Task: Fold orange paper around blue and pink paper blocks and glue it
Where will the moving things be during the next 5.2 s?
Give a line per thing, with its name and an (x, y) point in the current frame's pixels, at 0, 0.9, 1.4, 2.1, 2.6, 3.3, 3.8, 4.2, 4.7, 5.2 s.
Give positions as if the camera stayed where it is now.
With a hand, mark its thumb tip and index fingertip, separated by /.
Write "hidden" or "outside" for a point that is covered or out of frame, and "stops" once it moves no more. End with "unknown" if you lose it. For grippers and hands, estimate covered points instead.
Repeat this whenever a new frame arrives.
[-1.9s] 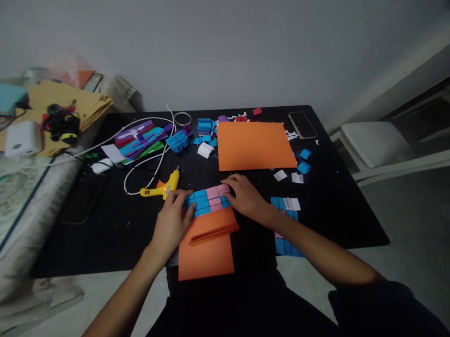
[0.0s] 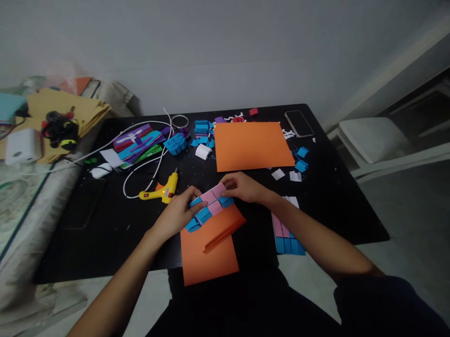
folded orange paper cover: (219, 225) (216, 221) (211, 225) (221, 218) (220, 218) (206, 217) (206, 217) (206, 217) (206, 217) hidden
blue, pink and white paper block panel: (287, 227) (287, 227) (287, 227) (286, 226) (276, 231) (222, 240) (217, 235) (214, 221) (216, 222) (219, 217)
left hand: (208, 201)/(203, 201) (206, 195)/(207, 189) (205, 210)/(208, 201) (213, 228)/(217, 231) (218, 238)/(225, 238) (195, 230)/(216, 222) (204, 233)/(201, 232) (203, 229)/(195, 219) (206, 233)/(209, 217) (207, 233)/(209, 214)
right hand: (219, 196)/(219, 190) (223, 190)/(221, 184) (219, 207)/(213, 206) (281, 218)/(291, 205) (274, 217)/(276, 190) (244, 229)/(243, 216) (232, 236)/(245, 220) (236, 219)/(234, 212) (235, 216)/(228, 209) (234, 216)/(220, 204)

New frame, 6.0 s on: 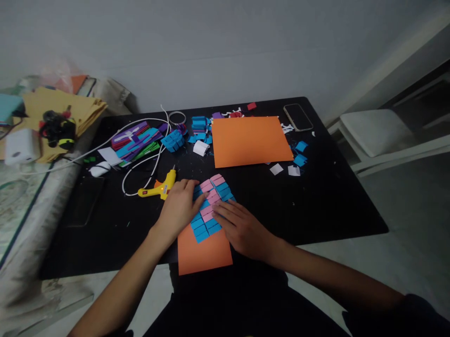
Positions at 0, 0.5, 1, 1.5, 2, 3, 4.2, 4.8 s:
folded orange paper cover: hidden hidden (218, 190) (213, 200) (213, 200) (214, 200) (212, 208) (212, 212)
blue and pink paper block panel: (210, 190) (211, 190) (225, 202) (208, 191) (213, 189) (205, 191) (207, 175) (207, 191)
blue, pink and white paper block panel: (209, 218) (210, 216) (217, 222) (212, 215) (213, 214) (213, 217) (261, 204) (261, 204)
left hand: (205, 191)/(201, 184) (205, 193)/(201, 186) (207, 208)/(213, 211) (207, 183)/(201, 185) (209, 191)/(204, 190) (193, 182)/(193, 181) (205, 185)/(206, 170) (209, 190)/(214, 189)
right hand: (225, 225)/(210, 215) (215, 229)/(210, 211) (215, 226)/(212, 216) (217, 227)/(210, 211) (216, 227)/(210, 212) (216, 226)/(211, 211) (223, 226)/(219, 227) (226, 230)/(223, 232)

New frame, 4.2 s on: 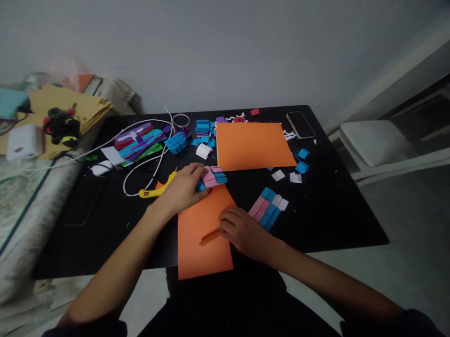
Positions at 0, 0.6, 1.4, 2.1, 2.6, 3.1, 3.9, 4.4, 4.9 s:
folded orange paper cover: (214, 213) (215, 216) (218, 220) (220, 215) (215, 220) (213, 225) (210, 226) (209, 222) (206, 216)
blue and pink paper block panel: (209, 179) (210, 194) (215, 195) (218, 190) (216, 193) (212, 203) (211, 212) (208, 202) (208, 193)
left hand: (207, 188)/(209, 173) (212, 194)/(216, 193) (214, 195)/(218, 192) (208, 196)/(209, 185) (209, 206)/(206, 183) (213, 218)/(215, 196) (208, 214)/(212, 201) (206, 206)/(207, 193) (203, 192)/(202, 187)
right hand: (223, 230)/(219, 232) (226, 234)/(223, 237) (212, 211)/(222, 204) (224, 201)/(239, 181) (221, 206)/(229, 182) (222, 203)/(221, 180) (230, 189)/(214, 182) (212, 181)/(211, 184) (213, 180)/(214, 188)

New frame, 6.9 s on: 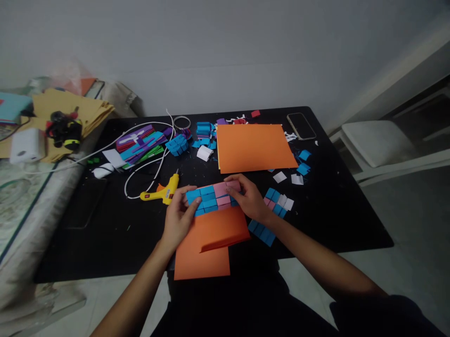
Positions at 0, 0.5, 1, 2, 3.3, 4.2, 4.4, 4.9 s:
folded orange paper cover: (221, 227) (220, 229) (222, 230) (222, 223) (224, 240) stops
blue, pink and white paper block panel: (270, 217) (270, 217) (270, 217) (270, 217) (226, 249) (223, 222) stops
left hand: (201, 198)/(196, 191) (198, 205)/(190, 194) (200, 202)/(192, 194) (196, 194)/(199, 190) (208, 241)/(215, 237) (204, 220)/(199, 225) (205, 221)/(198, 222) (202, 225)/(202, 226)
right hand: (226, 187)/(225, 182) (228, 190)/(231, 181) (229, 190)/(233, 182) (257, 203)/(247, 190) (239, 250)/(219, 237) (236, 223)/(233, 204) (243, 223)/(235, 208) (243, 244)/(235, 231)

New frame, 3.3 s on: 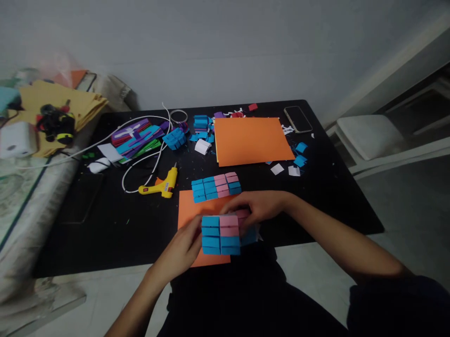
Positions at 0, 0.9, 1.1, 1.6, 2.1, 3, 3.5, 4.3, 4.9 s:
folded orange paper cover: (218, 207) (218, 207) (218, 207) (218, 207) (223, 229) (215, 214) (212, 187) (215, 189) (219, 185)
blue, pink and white paper block panel: (226, 233) (222, 212) (223, 213) (223, 212) (222, 212) (216, 203) hidden hidden hidden
left hand: (208, 231)/(214, 227) (203, 212)/(198, 217) (204, 213)/(197, 214) (202, 217)/(202, 218) (209, 233)/(216, 222) (203, 227)/(209, 213) (201, 195)/(198, 195) (212, 195)/(206, 184) (213, 196)/(211, 191)
right hand: (238, 238)/(218, 226) (234, 214)/(232, 196) (242, 214)/(234, 199) (242, 233)/(234, 221) (242, 228)/(234, 227) (234, 205)/(233, 207) (224, 186)/(227, 160) (225, 190)/(222, 167) (227, 189)/(226, 171)

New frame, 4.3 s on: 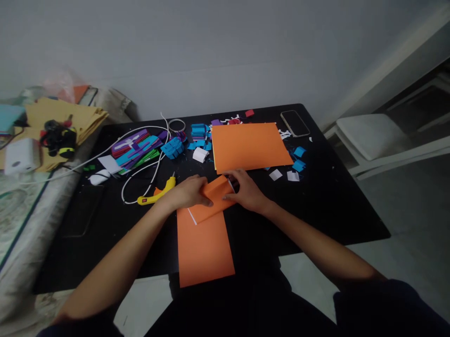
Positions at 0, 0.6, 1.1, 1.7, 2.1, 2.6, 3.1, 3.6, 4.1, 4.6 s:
folded orange paper cover: (213, 198) (214, 197) (202, 142) (224, 189) (224, 189) (227, 191) (226, 190) (228, 192) (232, 189) (236, 199)
blue and pink paper block panel: hidden hidden (202, 123) (227, 180) (227, 180) (233, 179) (240, 183) (241, 187) (249, 191) (254, 199)
blue, pink and white paper block panel: hidden hidden (203, 134) (228, 185) (229, 185) (235, 184) (239, 189) (241, 191) (249, 196) (251, 207)
left hand: (211, 203)/(205, 192) (211, 205)/(209, 200) (220, 155)/(212, 146) (227, 192)/(226, 185) (223, 194)/(219, 190) (224, 195)/(217, 184) (223, 199)/(222, 186) (221, 198)/(219, 186) (223, 204)/(227, 196) (232, 212)/(226, 207)
right hand: (224, 198)/(221, 175) (225, 199)/(223, 180) (206, 135)/(210, 130) (227, 189)/(229, 179) (224, 192)/(228, 182) (226, 195)/(236, 180) (227, 199)/(229, 176) (225, 202)/(226, 188) (236, 197)/(232, 189) (239, 200)/(238, 206)

